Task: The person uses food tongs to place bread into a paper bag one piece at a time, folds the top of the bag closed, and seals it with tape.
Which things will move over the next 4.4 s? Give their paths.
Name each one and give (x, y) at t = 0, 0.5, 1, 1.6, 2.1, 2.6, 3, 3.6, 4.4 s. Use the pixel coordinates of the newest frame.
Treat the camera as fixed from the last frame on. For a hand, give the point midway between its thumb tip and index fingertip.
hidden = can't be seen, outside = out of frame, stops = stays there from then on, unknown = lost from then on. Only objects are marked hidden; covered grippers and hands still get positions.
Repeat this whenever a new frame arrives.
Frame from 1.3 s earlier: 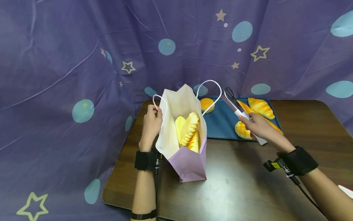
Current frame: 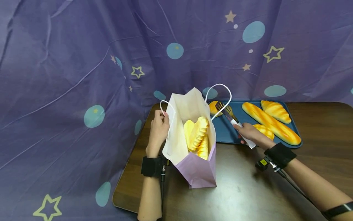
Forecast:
metal tongs with white handle: (235, 122) (235, 122) (237, 123) (249, 118) (258, 103) (259, 93) (249, 97) (232, 113) (228, 121)
round glazed bun: (216, 109) (216, 108) (217, 109) (223, 98) (225, 78) (218, 60) (202, 65) (191, 90) (190, 101)
right hand: (240, 127) (240, 128) (241, 129) (253, 124) (264, 113) (269, 108) (261, 115) (247, 129) (241, 132)

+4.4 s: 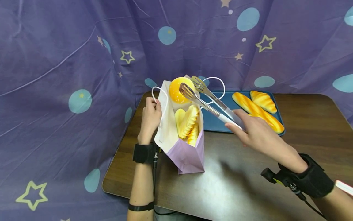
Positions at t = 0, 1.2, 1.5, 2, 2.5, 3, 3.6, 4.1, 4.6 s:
metal tongs with white handle: (219, 110) (264, 92) (283, 105) (286, 121) (281, 123) (280, 123) (282, 123) (284, 121) (287, 117)
round glazed bun: (181, 90) (178, 118) stops
long baguette: (258, 112) (258, 112) (258, 112) (258, 112) (258, 112) (258, 112) (258, 110) (260, 109) (261, 102)
right hand: (231, 121) (275, 104) (291, 112) (294, 125) (289, 127) (288, 129) (290, 127) (292, 127) (295, 122)

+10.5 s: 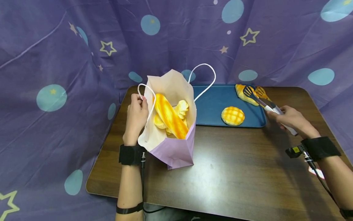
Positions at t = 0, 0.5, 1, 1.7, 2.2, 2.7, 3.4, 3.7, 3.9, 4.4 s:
metal tongs with white handle: (270, 108) (269, 109) (269, 110) (270, 102) (266, 90) (262, 81) (250, 83) (236, 90) (228, 93) (213, 100)
croissant: (247, 95) (247, 95) (247, 94) (244, 82) (232, 63) (223, 50) (200, 46) (187, 55) (180, 60) (168, 69)
right hand: (278, 112) (276, 114) (274, 114) (275, 108) (273, 97) (271, 93) (260, 96) (247, 102) (239, 104) (223, 109)

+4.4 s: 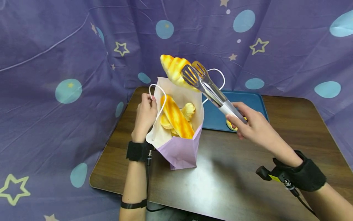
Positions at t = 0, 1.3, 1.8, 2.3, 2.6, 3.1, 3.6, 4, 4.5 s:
metal tongs with white handle: (221, 103) (234, 94) (263, 109) (267, 129) (270, 133) (268, 136) (267, 136) (268, 135) (272, 123)
croissant: (179, 72) (183, 99) stops
round crosshatched bun: (232, 124) (232, 124) (232, 124) (232, 124) (232, 124) (232, 124) (238, 118) (239, 117) (241, 103)
right hand: (230, 112) (244, 106) (271, 117) (275, 134) (278, 137) (274, 141) (273, 143) (274, 141) (279, 130)

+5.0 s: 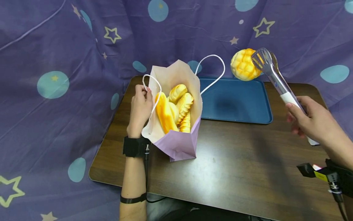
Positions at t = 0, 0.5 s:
metal tongs with white handle: (285, 93) (284, 82)
round crosshatched bun: (246, 64) (239, 47)
right hand: (293, 103) (292, 96)

